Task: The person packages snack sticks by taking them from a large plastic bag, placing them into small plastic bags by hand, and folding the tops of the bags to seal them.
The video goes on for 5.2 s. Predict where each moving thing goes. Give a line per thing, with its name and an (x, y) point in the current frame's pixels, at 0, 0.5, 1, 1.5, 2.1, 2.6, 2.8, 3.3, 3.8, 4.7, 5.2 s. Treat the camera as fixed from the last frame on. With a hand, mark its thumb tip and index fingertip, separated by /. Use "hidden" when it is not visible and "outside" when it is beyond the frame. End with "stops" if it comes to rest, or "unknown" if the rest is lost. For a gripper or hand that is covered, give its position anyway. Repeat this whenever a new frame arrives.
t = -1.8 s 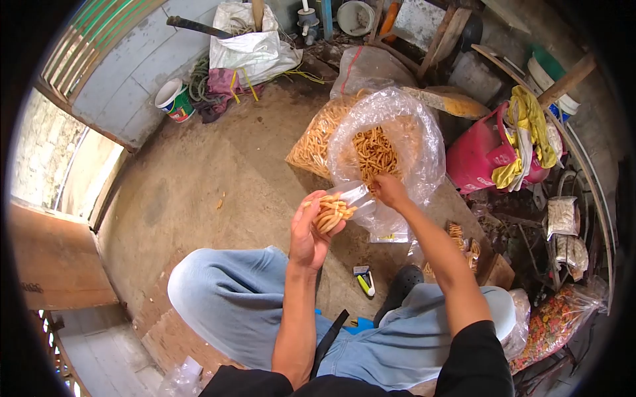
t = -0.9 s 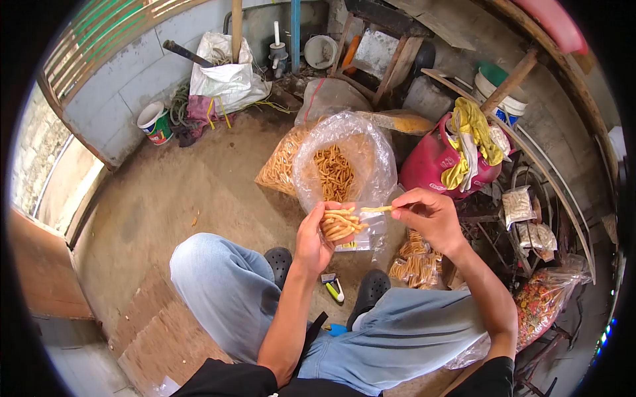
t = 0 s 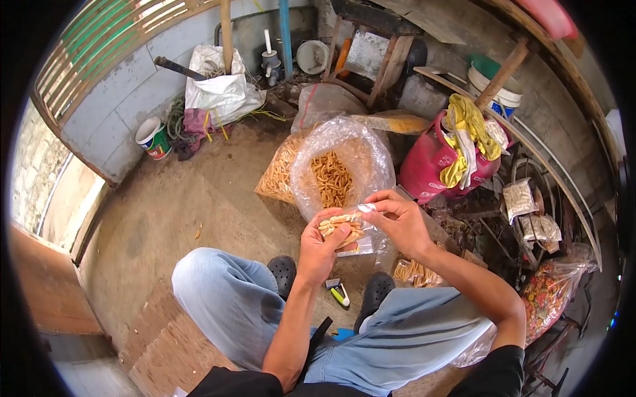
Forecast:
small clear bag of snack sticks: (342, 226) (340, 226) (337, 226) (344, 214) (390, 203) (377, 213) (376, 207) (370, 206) (369, 209) (372, 221) (371, 220)
left hand: (345, 225)/(340, 211) (345, 224)/(340, 212) (338, 220)/(335, 213) (336, 207)/(337, 196) (395, 192)/(395, 185) (376, 197)/(377, 197) (363, 188)/(375, 189) (357, 182)/(372, 187) (353, 183)/(371, 190) (369, 193)/(372, 191) (371, 194)/(373, 188)
right hand: (366, 219)/(365, 212) (364, 217)/(358, 209) (362, 222)/(347, 209) (364, 213)/(360, 200) (408, 180)/(404, 172) (390, 193)/(387, 191) (390, 190)/(387, 186) (382, 188)/(381, 182) (386, 186)/(379, 188) (387, 199)/(383, 194) (385, 202)/(379, 194)

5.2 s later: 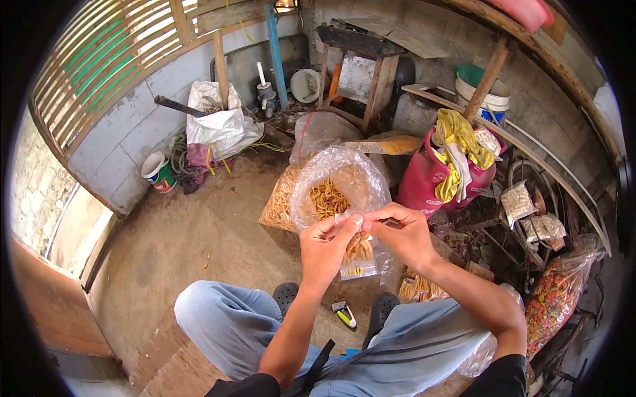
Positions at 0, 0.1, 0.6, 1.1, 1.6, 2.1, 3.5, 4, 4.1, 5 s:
right hand: (370, 226)/(364, 219) (371, 225)/(366, 214) (381, 235)/(359, 219) (366, 232)/(364, 225) (372, 218)/(371, 217) (373, 223)/(375, 221) (372, 216)/(369, 217) (371, 219)/(367, 218) (370, 219)/(366, 218) (368, 233)/(364, 227)

